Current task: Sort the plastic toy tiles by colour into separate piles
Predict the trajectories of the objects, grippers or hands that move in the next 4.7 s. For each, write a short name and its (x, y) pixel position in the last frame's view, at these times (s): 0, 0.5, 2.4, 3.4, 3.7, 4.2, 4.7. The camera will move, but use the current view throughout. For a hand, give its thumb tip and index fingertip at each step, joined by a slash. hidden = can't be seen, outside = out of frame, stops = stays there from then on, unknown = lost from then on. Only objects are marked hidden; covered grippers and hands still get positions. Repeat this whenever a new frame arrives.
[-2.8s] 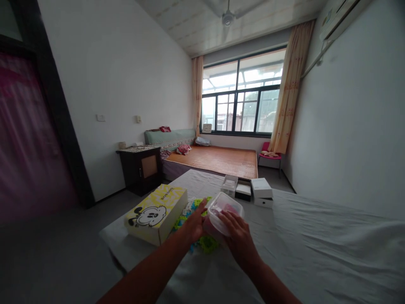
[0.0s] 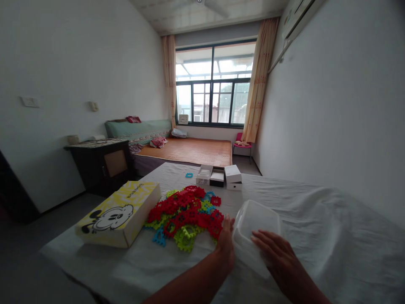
clear plastic tub: (250, 247) (255, 229) (262, 195) stops
clear plastic lid: (258, 230) (260, 216) (263, 187) stops
yellow cartoon shoebox lid: (120, 209) (120, 209) (121, 211) (139, 187) (178, 189) (242, 199) (242, 197)
white cardboard shoebox base: hidden hidden (92, 241) (92, 241) (113, 226) (124, 208) (160, 186)
left hand: (228, 214)/(240, 218) (235, 224)/(234, 217) (105, 212)/(97, 219) (121, 183)/(124, 179) (123, 190)/(127, 189) (117, 189)/(115, 190) (163, 178)/(162, 179)
right hand: (266, 258)/(252, 239) (274, 243)/(252, 227) (230, 222)/(223, 217) (156, 211)/(175, 188) (199, 196)/(194, 190) (256, 210)/(250, 204) (260, 212)/(253, 201)

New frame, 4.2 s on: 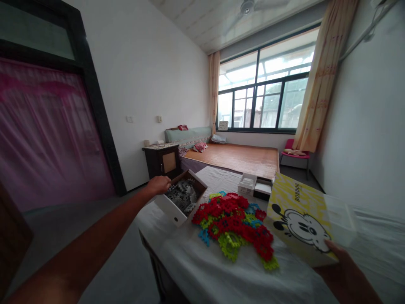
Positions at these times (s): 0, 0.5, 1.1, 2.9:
yellow cartoon shoebox lid: (300, 220) (302, 216) (307, 214) (384, 229)
white cardboard shoebox base: (181, 198) (208, 186) (221, 176) (274, 239)
left hand: (177, 182)/(176, 182) (211, 179)/(209, 179) (221, 175)/(220, 176) (241, 214)/(245, 213)
right hand: (324, 239)/(312, 228) (333, 242)/(319, 226) (339, 241)/(324, 224) outside/(396, 249)

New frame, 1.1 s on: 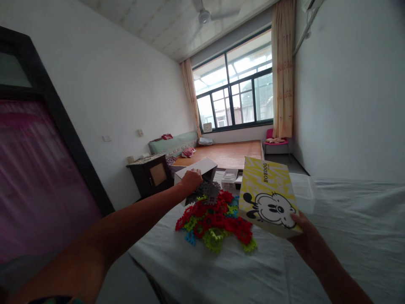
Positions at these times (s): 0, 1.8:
yellow cartoon shoebox lid: (268, 195) (320, 193)
white cardboard shoebox base: (196, 178) (243, 224)
left hand: (197, 178)/(197, 179) (214, 209)/(219, 208)
right hand: (290, 212)/(284, 200) (350, 224)/(330, 207)

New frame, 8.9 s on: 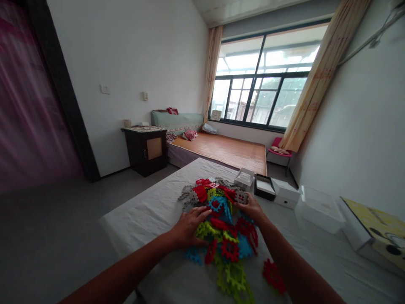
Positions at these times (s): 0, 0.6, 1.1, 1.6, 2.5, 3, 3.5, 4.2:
pile of colourful plastic tiles: (220, 226) (219, 226) (216, 228) (216, 233) (217, 222) (215, 216) (217, 219) (218, 233)
left hand: (206, 247)/(213, 212) (197, 227)/(197, 198) (204, 228)/(203, 197) (202, 202)/(202, 188) (175, 189)/(174, 185) (196, 171)/(198, 171) (227, 179)/(226, 179) (203, 181)/(205, 183)

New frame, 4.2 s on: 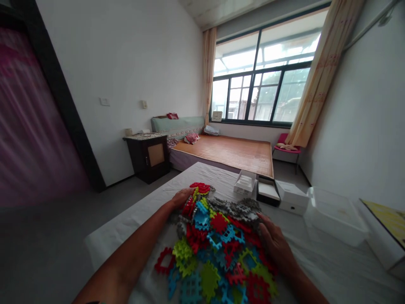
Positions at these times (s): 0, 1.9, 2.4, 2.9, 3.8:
pile of colourful plastic tiles: (215, 249) (266, 258) (270, 284) (267, 281) outside
right hand: (261, 228)/(257, 215) (341, 276)/(330, 265) (344, 275)/(329, 264) (340, 274)/(325, 263) outside/(316, 294)

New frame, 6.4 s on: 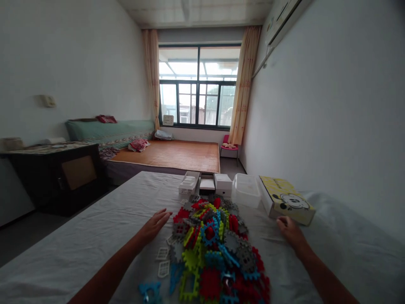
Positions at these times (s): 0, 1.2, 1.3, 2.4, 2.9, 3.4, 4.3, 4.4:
pile of colourful plastic tiles: (211, 249) (208, 253) (203, 255) (206, 259) (199, 261) (204, 269) (211, 265) (210, 265)
left hand: (171, 215)/(174, 214) (177, 231)/(181, 217) (175, 230)/(179, 215) (170, 224)/(176, 216) (174, 226)/(179, 215) stops
right hand: (276, 218)/(274, 220) (219, 216)/(217, 211) (210, 218)/(209, 210) (234, 246)/(227, 226) (229, 257)/(228, 237) (225, 265)/(224, 239) (274, 230)/(268, 221) (275, 229)/(270, 219)

